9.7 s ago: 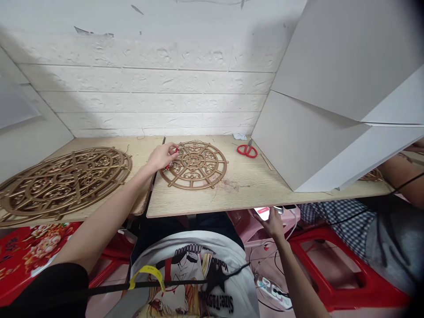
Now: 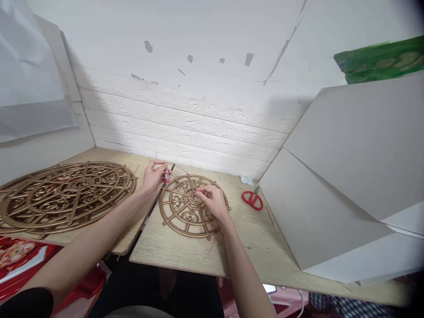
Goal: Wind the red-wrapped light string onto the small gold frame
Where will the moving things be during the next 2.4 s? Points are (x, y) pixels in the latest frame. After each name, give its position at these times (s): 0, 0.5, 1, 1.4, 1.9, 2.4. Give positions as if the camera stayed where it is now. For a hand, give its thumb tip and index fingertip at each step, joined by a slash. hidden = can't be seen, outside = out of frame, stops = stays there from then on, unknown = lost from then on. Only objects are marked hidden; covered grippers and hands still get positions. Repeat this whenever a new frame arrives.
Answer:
red-wrapped light string: (167, 178) (175, 192) (179, 190) (182, 187) stops
left hand: (170, 164)/(164, 163) (182, 176)/(178, 176) (186, 180)/(183, 177) (181, 175)/(178, 173) (180, 177)/(181, 173) (182, 178)/(181, 177)
right hand: (196, 192)/(195, 192) (192, 195)/(192, 193) (191, 193)/(191, 192) (184, 199)/(184, 200) (189, 194)/(188, 197) (188, 195)/(183, 186)

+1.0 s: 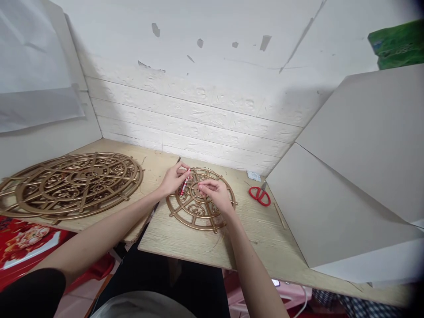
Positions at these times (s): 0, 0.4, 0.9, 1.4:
right hand: (199, 187)/(198, 185) (191, 192)/(190, 193) (196, 188)/(195, 190) (196, 188)/(190, 179)

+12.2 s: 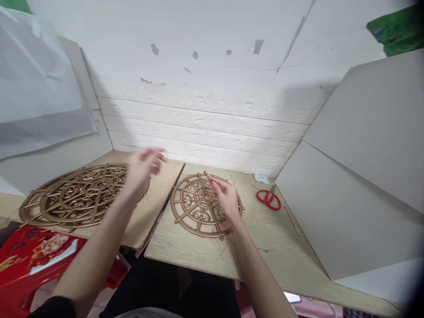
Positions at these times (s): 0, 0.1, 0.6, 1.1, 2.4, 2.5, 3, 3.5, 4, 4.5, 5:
red-wrapped light string: (210, 179) (212, 183) (207, 177) (203, 181) (207, 184) (207, 184) (206, 183) (206, 181) (198, 189) (204, 181) (203, 180)
left hand: (163, 152)/(166, 152) (185, 168)/(187, 168) (198, 175)/(198, 174) (196, 182)/(190, 167) (189, 180)/(191, 177) (187, 175)/(189, 171) (192, 174)/(194, 172) (185, 166)/(186, 164) (187, 171)/(184, 170) (195, 178)/(190, 176) (195, 177)/(194, 174)
right hand: (214, 183)/(210, 177) (214, 182)/(211, 177) (214, 182)/(212, 177) (214, 186)/(210, 180) (216, 187)/(213, 182) (217, 188)/(214, 182) (217, 188)/(213, 183) (217, 186)/(214, 180) (213, 192)/(207, 187) (216, 187)/(211, 181) (216, 187)/(211, 181)

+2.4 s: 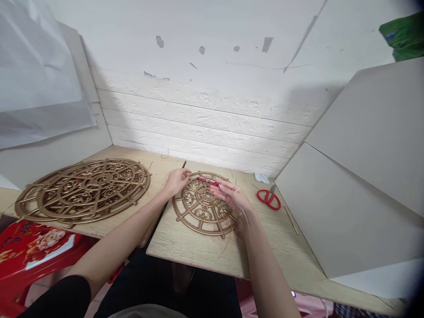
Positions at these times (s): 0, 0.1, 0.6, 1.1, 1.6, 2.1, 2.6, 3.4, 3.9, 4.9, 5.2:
red-wrapped light string: (209, 182) (209, 182) (208, 182) (208, 179) (200, 187) (206, 179) stops
left hand: (190, 177)/(192, 174) (189, 173)/(190, 169) (194, 171)/(196, 170) (187, 163)/(189, 162) (189, 169)/(186, 167) (197, 175)/(192, 174) (197, 175)/(196, 172) (197, 176)/(194, 175) (195, 178)/(196, 174) (194, 177)/(196, 172) (199, 176)/(195, 175)

